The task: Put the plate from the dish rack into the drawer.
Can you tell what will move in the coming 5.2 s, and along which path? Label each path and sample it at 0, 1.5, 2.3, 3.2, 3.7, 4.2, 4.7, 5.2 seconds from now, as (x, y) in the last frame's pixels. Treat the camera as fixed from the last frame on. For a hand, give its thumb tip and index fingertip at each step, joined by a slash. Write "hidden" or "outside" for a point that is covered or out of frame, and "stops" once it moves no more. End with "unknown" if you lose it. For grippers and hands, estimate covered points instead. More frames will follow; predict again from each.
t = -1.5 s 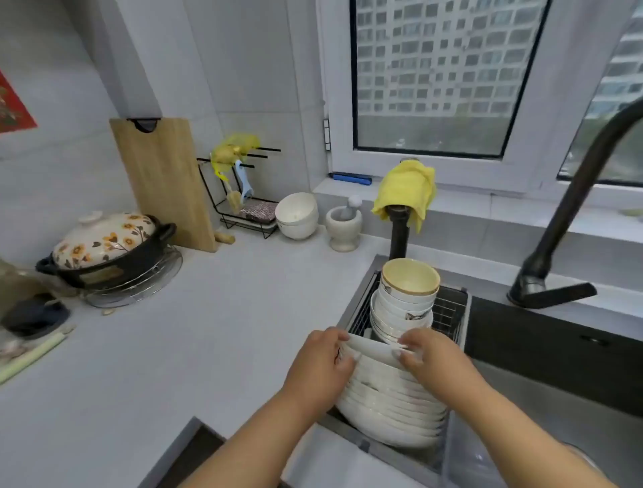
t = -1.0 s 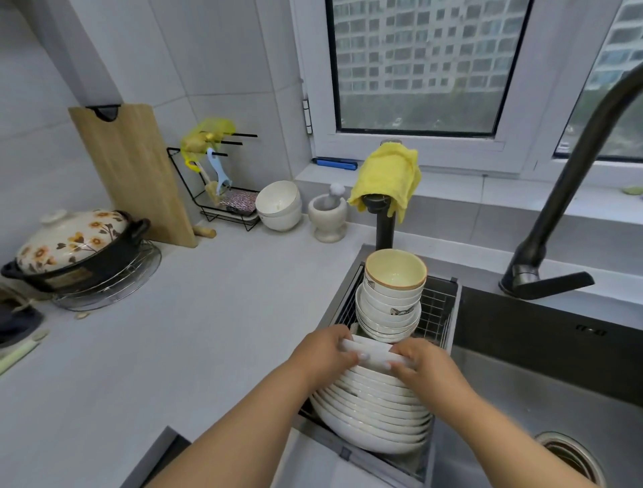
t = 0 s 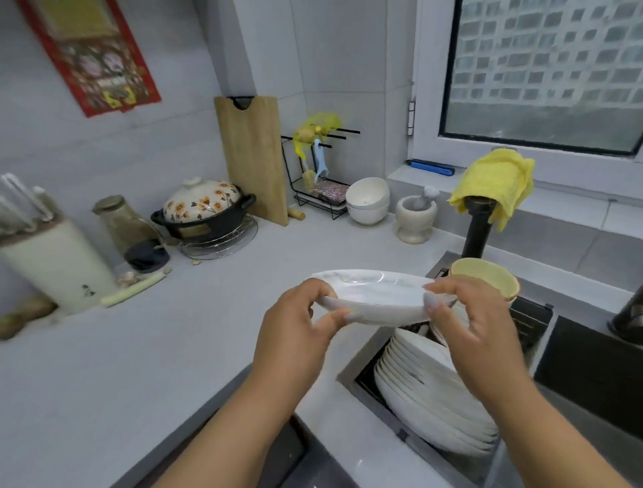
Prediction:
white shallow plate: (380, 297) hidden hidden outside outside outside outside outside

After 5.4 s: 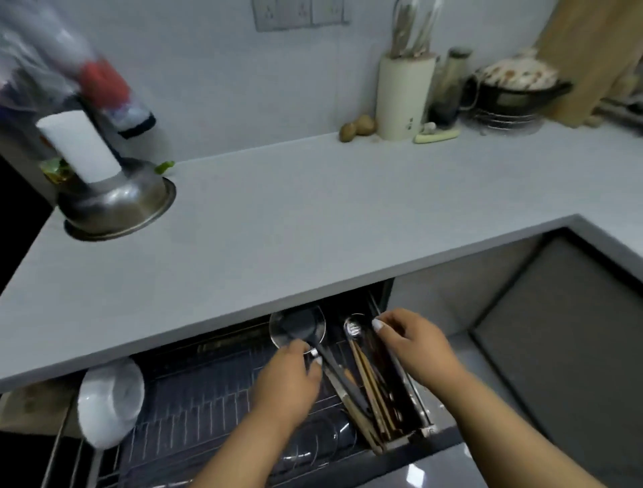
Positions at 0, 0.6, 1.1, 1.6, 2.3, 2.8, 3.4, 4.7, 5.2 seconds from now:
white shallow plate: hidden outside outside outside outside outside (500, 243) (98, 413) (94, 409)
left hand: (318, 352)/(312, 342) outside/(639, 256) outside outside outside outside (427, 251)/(444, 258) outside/(23, 476) outside/(30, 472)
right hand: (373, 321)/(376, 330) outside outside outside outside outside (551, 223)/(535, 215) (113, 391)/(142, 363) (107, 379)/(131, 383)

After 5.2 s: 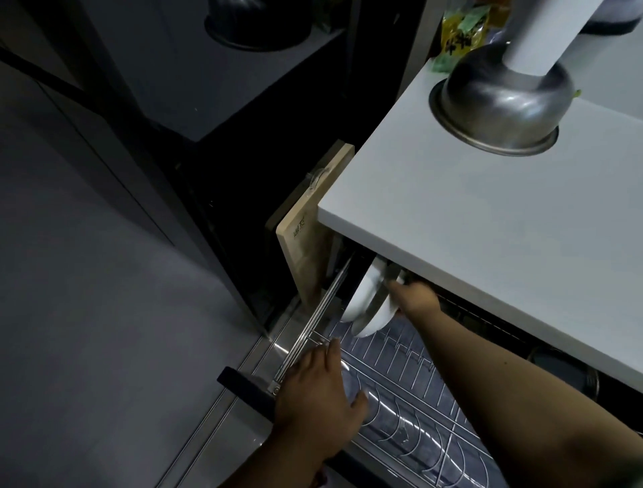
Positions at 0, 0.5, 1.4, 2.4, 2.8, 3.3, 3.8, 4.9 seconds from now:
left hand: (364, 388)/(338, 327) (367, 385)/(339, 328) (638, 460)/(602, 404) unknown
right hand: (387, 280)/(391, 295) (377, 279)/(388, 293) outside unknown

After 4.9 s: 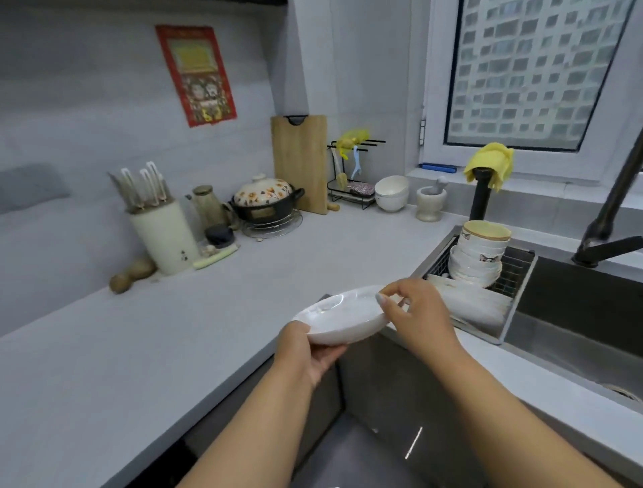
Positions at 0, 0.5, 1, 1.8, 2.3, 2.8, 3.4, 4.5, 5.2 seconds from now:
white shallow plate: (345, 314) (153, 453) outside outside outside outside outside stops
left hand: (315, 333)/(325, 316) outside outside unknown
right hand: (377, 294)/(377, 298) (182, 415)/(177, 420) outside outside outside outside outside (343, 384)/(343, 390) (471, 310)/(470, 317)

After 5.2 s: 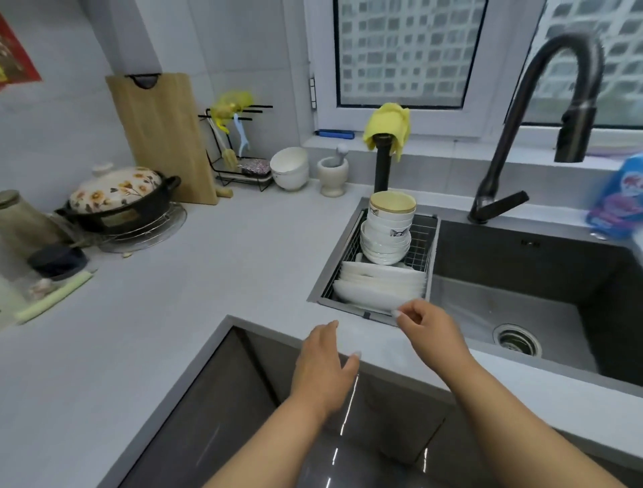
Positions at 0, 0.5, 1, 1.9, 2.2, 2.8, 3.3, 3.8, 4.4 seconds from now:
white shallow plate: (383, 272) (370, 264) (368, 260) (370, 241) (349, 284) outside hidden hidden hidden
left hand: (356, 345)/(334, 314) (380, 299)/(356, 268) (383, 298)/(354, 263) (337, 259)/(328, 261) (307, 286)/(323, 294) outside unknown
right hand: (396, 310)/(396, 317) (380, 272)/(386, 280) (383, 264)/(385, 265) (389, 236)/(393, 231) (378, 291)/(378, 280) (173, 443)/(189, 416) outside unknown

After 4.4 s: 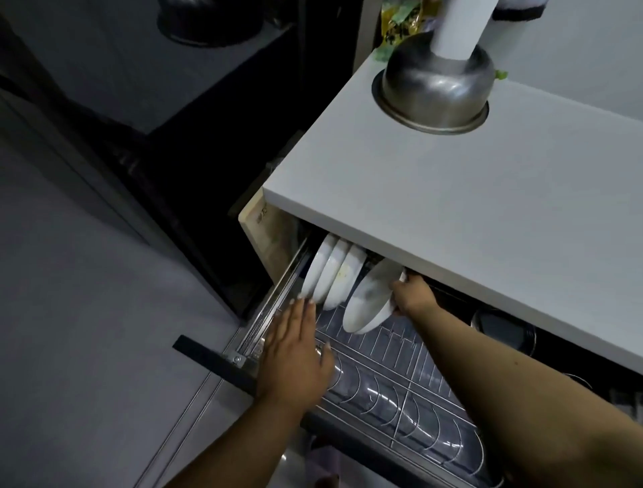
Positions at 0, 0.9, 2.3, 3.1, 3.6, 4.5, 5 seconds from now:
white shallow plate: (374, 296) (353, 283) (502, 356) hidden hidden hidden hidden
left hand: (329, 334)/(306, 289) (326, 350)/(307, 311) outside outside outside outside outside
right hand: (389, 284)/(394, 281) (358, 260)/(368, 267) outside unknown

